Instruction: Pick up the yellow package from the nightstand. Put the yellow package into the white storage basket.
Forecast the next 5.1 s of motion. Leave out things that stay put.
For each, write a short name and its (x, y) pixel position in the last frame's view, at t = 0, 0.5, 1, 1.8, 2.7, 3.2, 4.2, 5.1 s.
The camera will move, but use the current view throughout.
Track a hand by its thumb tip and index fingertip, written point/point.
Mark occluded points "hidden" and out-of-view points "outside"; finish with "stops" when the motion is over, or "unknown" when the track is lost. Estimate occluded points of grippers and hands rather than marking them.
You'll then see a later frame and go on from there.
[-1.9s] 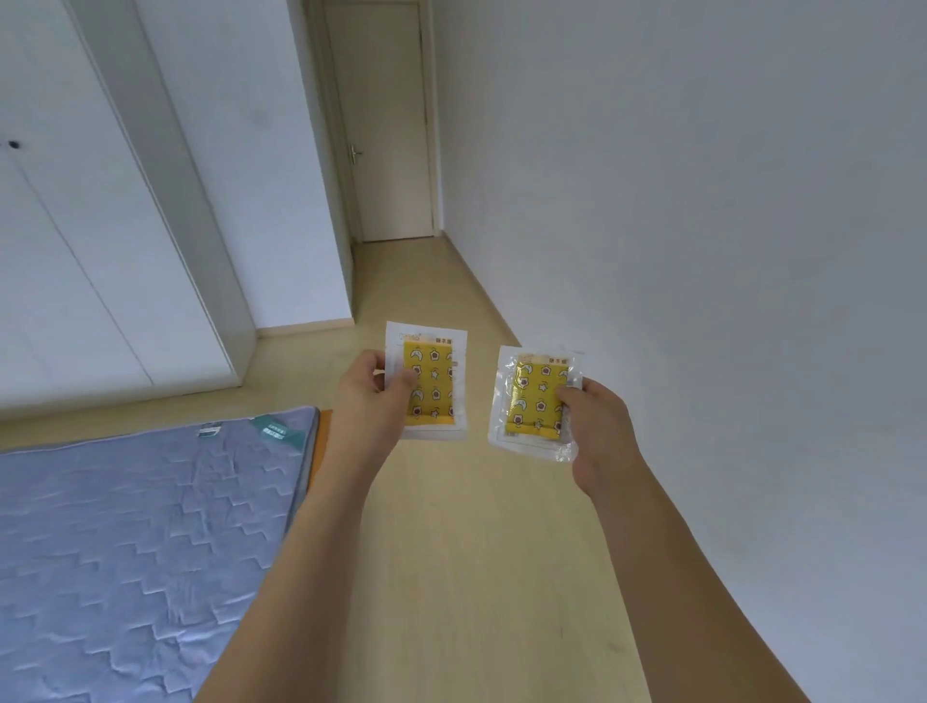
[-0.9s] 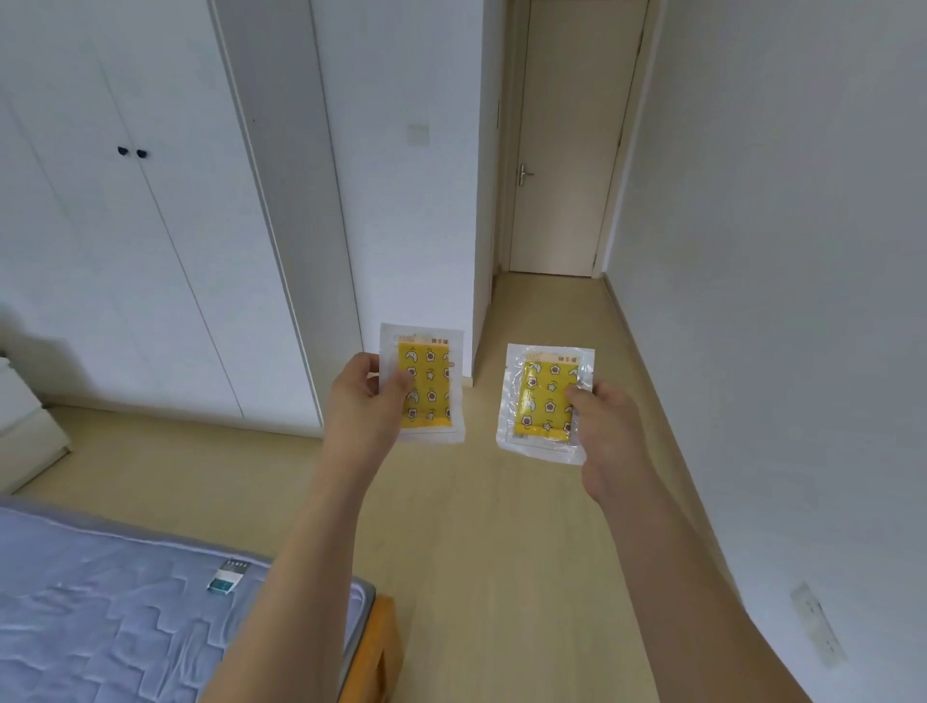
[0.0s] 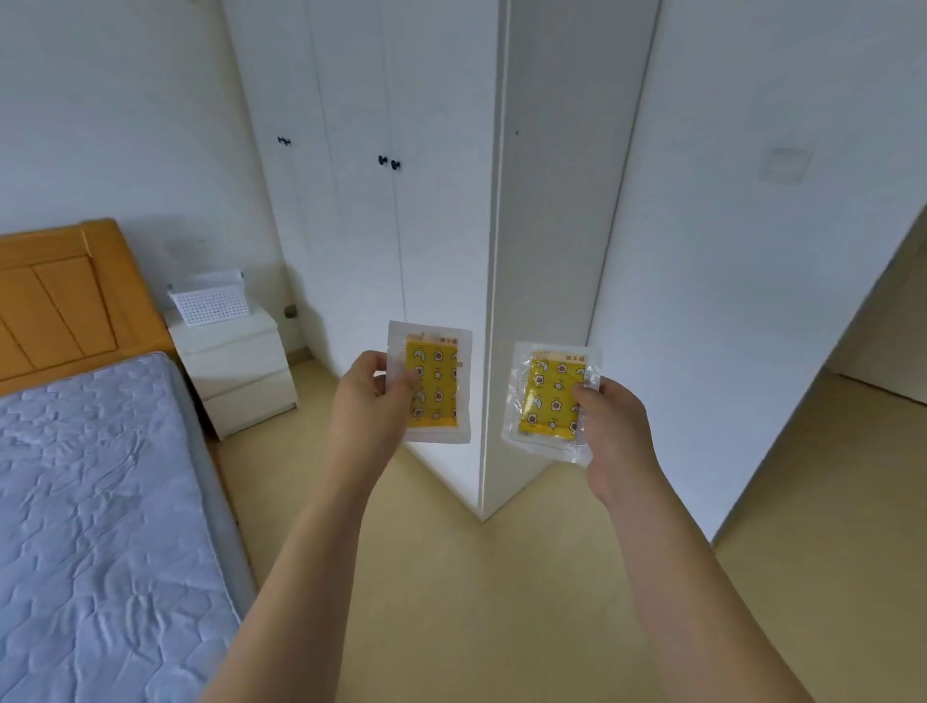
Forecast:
yellow package in clear wrapper: (430, 383) (356, 263) (289, 198) (200, 184) (212, 243) (238, 296) (232, 288) hidden
yellow package in clear wrapper: (552, 400) (425, 282) (346, 212) (246, 193) (236, 224) (252, 267) (237, 303) (221, 246)
left hand: (409, 367)/(410, 369) (341, 255)/(340, 258) (276, 195)/(273, 196) (190, 183)/(188, 184) (209, 244)/(208, 246) (234, 295)/(231, 301) (224, 304)/(225, 302) (178, 243)/(178, 248)
right hand: (578, 398)/(560, 382) (440, 273)/(428, 264) (355, 208)/(346, 200) (255, 191)/(248, 185) (239, 217)/(235, 216) (251, 255)/(247, 256) (235, 290)/(236, 295) (199, 235)/(196, 237)

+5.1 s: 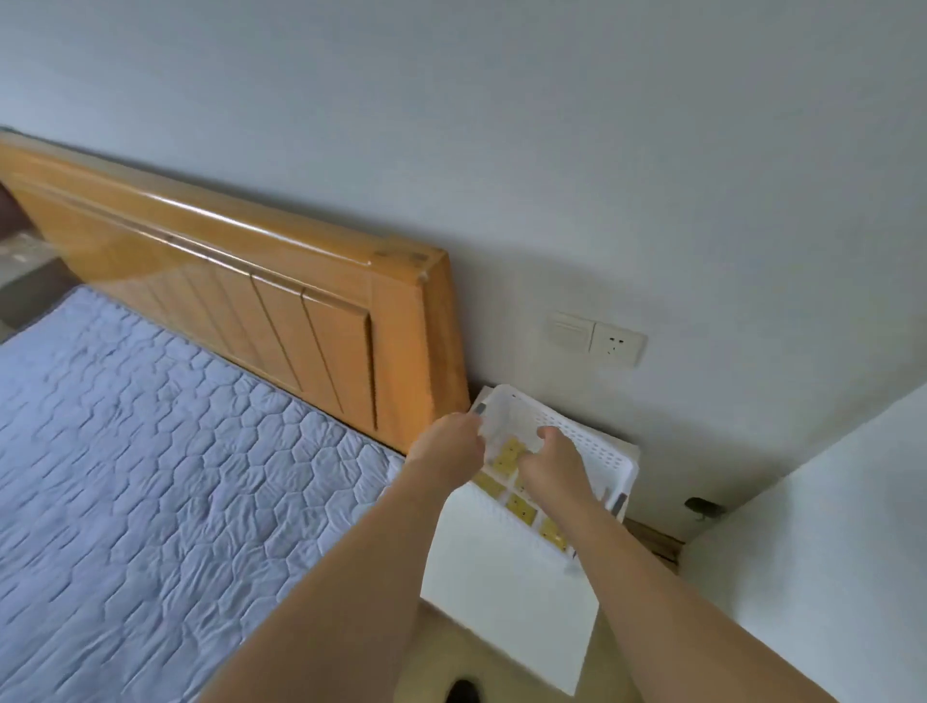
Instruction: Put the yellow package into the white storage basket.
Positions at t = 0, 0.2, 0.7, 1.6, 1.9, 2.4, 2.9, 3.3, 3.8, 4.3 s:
left hand: (474, 431)/(478, 429) (343, 440)/(346, 429) outside unknown
right hand: (529, 458)/(539, 427) (411, 456)/(418, 430) outside unknown

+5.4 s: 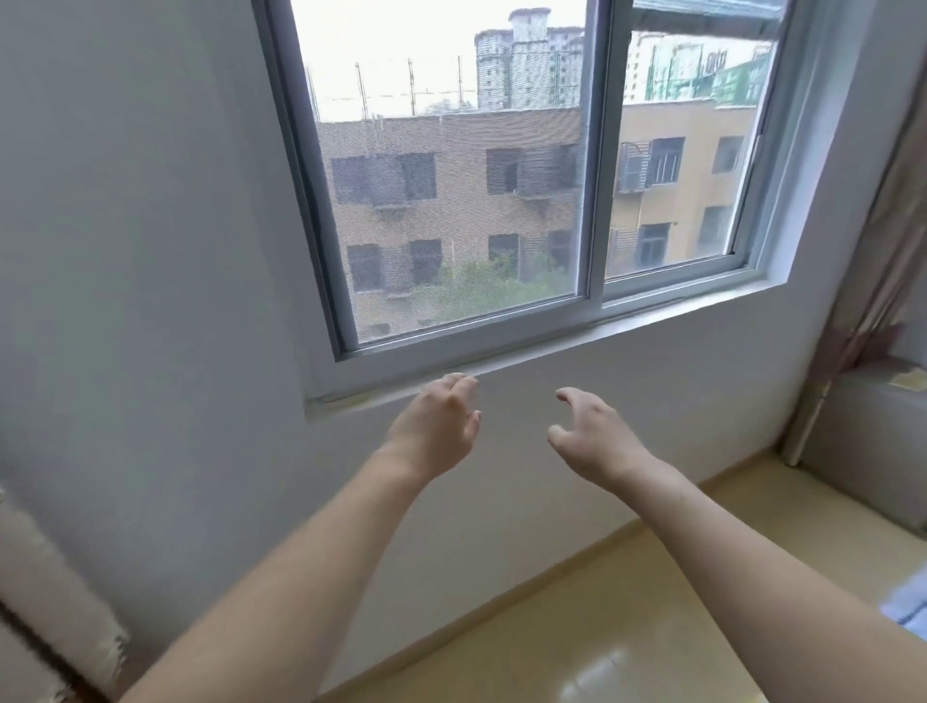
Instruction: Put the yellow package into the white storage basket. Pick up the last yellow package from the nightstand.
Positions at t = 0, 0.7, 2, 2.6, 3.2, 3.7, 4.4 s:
left hand: (474, 410)/(470, 377) (635, 294)/(638, 285) (910, 254)/(908, 255) outside outside outside/(914, 375) (915, 376)/(910, 374)
right hand: (556, 426)/(560, 390) (680, 311)/(690, 297) outside outside outside outside outside

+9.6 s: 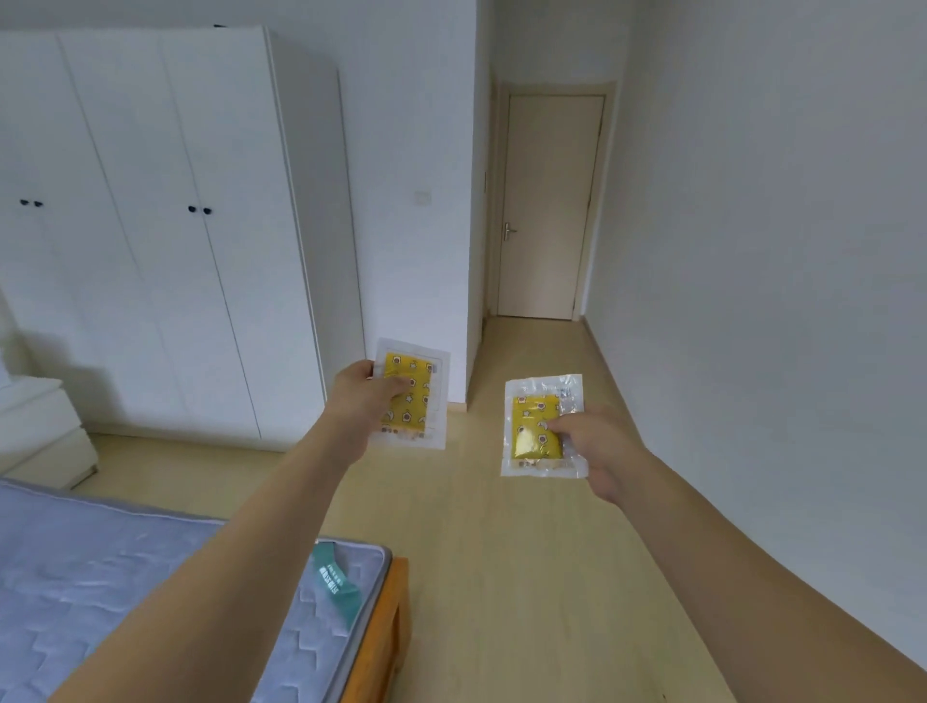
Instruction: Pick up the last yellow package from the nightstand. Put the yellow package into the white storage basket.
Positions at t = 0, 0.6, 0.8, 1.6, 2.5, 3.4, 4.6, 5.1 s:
yellow package in clear wrapper: (408, 394) (439, 284) (412, 268) (276, 260) (78, 255) outside outside outside
yellow package in clear wrapper: (542, 426) (496, 290) (465, 270) (315, 254) (120, 250) outside outside outside
left hand: (409, 382)/(403, 375) (439, 276)/(436, 274) (412, 262)/(408, 260) (274, 258)/(268, 259) (72, 254)/(65, 255) outside outside outside
right hand: (547, 427)/(542, 410) (499, 294)/(500, 285) (466, 276)/(464, 270) (315, 258)/(310, 256) (123, 253)/(115, 251) outside outside outside

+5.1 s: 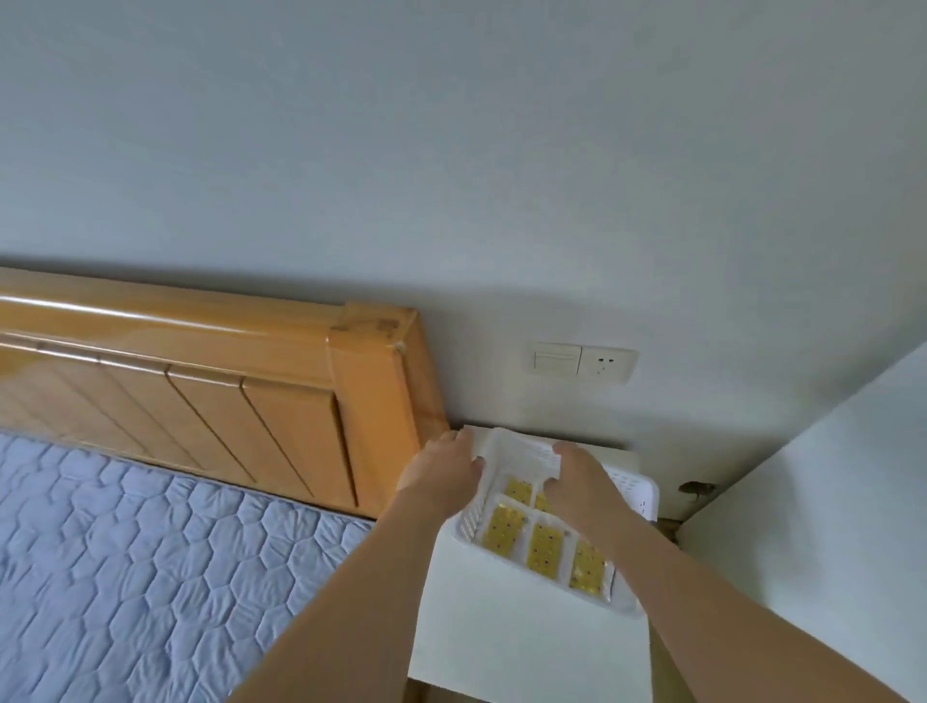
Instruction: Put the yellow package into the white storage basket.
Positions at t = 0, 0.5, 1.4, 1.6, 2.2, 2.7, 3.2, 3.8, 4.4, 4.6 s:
left hand: (475, 456)/(468, 442) (35, 664)/outside unknown
right hand: (559, 483)/(553, 454) (248, 561)/(235, 501) unknown

